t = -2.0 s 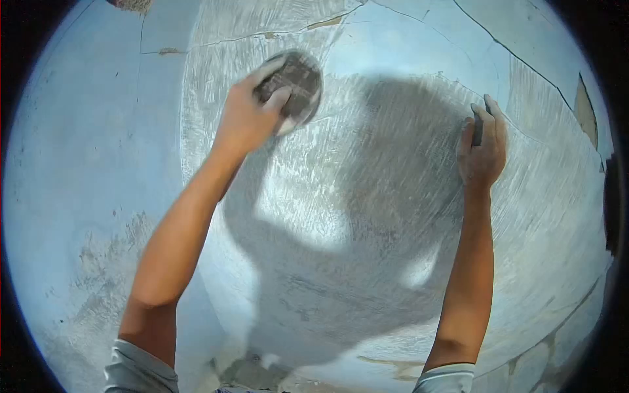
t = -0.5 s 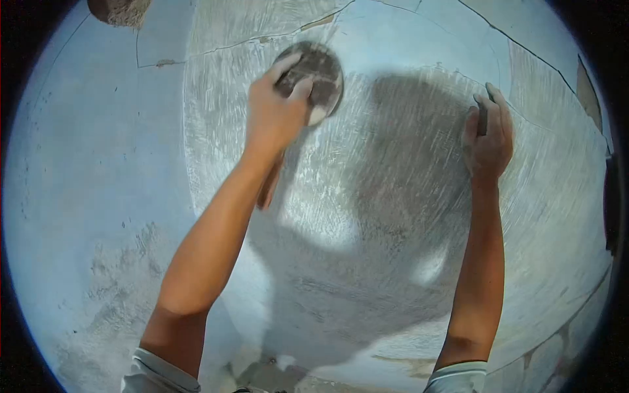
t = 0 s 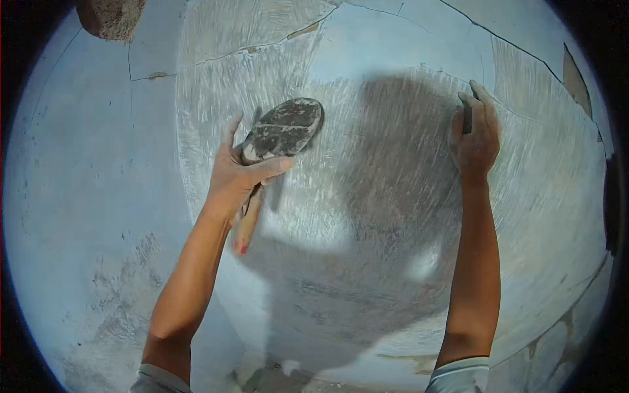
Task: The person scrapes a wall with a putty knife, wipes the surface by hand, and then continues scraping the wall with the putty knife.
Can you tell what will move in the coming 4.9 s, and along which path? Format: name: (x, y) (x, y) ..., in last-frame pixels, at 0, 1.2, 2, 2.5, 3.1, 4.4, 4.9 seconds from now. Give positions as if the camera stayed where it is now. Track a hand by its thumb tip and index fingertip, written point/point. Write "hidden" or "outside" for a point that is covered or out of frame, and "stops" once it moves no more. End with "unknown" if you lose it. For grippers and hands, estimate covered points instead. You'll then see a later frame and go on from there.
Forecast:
oval-bladed putty knife with wooden handle: (277, 136) (292, 113) (297, 106) (289, 121) (294, 100) (287, 116) (292, 118)
left hand: (293, 165)/(249, 117) (285, 128)/(294, 104) (294, 116)/(301, 94) (293, 129)/(298, 104) (294, 116)/(299, 99) (288, 127)/(298, 102) (304, 125)/(307, 107)

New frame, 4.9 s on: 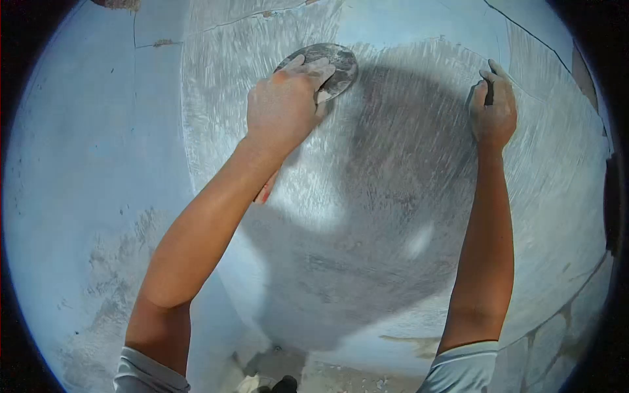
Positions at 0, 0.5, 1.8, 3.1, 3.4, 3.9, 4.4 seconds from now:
oval-bladed putty knife with wooden handle: (313, 76) (319, 61) (327, 46) (319, 64) (320, 59) (319, 63) (320, 56)
left hand: (326, 83)/(330, 66) (322, 77)/(335, 53) (331, 58)/(335, 38) (321, 78)/(326, 56) (321, 68)/(330, 47) (320, 72)/(333, 47) (323, 66)/(330, 45)

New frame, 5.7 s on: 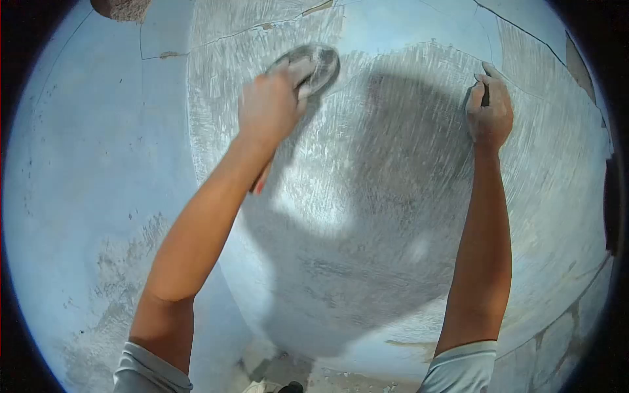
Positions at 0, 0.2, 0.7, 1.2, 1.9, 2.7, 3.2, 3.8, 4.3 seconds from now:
oval-bladed putty knife with wooden handle: (301, 74) (305, 49) (309, 51) (311, 31) (315, 102) (326, 63) (329, 72) (330, 82) (331, 58)
left hand: (303, 85)/(309, 61) (302, 66)/(309, 41) (305, 68)/(308, 48) (308, 58)/(314, 36) (324, 111)/(331, 89) (330, 85)/(334, 63) (327, 84)/(335, 61) (325, 88)/(331, 68) (328, 62)/(331, 48)

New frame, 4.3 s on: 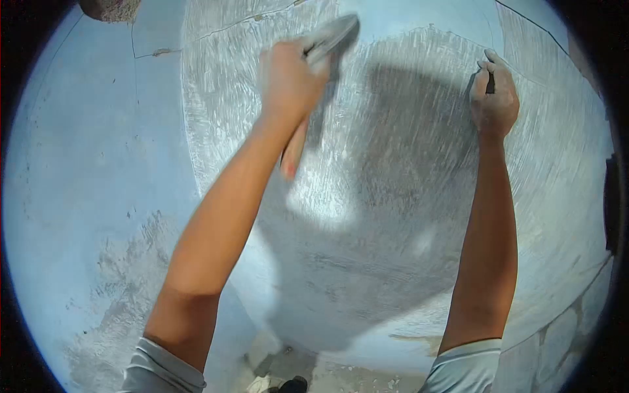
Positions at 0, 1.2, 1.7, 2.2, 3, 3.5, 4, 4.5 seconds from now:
oval-bladed putty knife with wooden handle: (323, 45) (320, 41) (309, 79) (311, 75) (327, 30) (324, 41) (316, 53) (318, 63)
left hand: (320, 49)/(324, 35) (317, 61)/(321, 40) (313, 96)/(323, 70) (314, 88)/(329, 62) (334, 49)/(328, 33) (330, 55)/(333, 32) (323, 59)/(325, 42) (326, 72)/(328, 55)

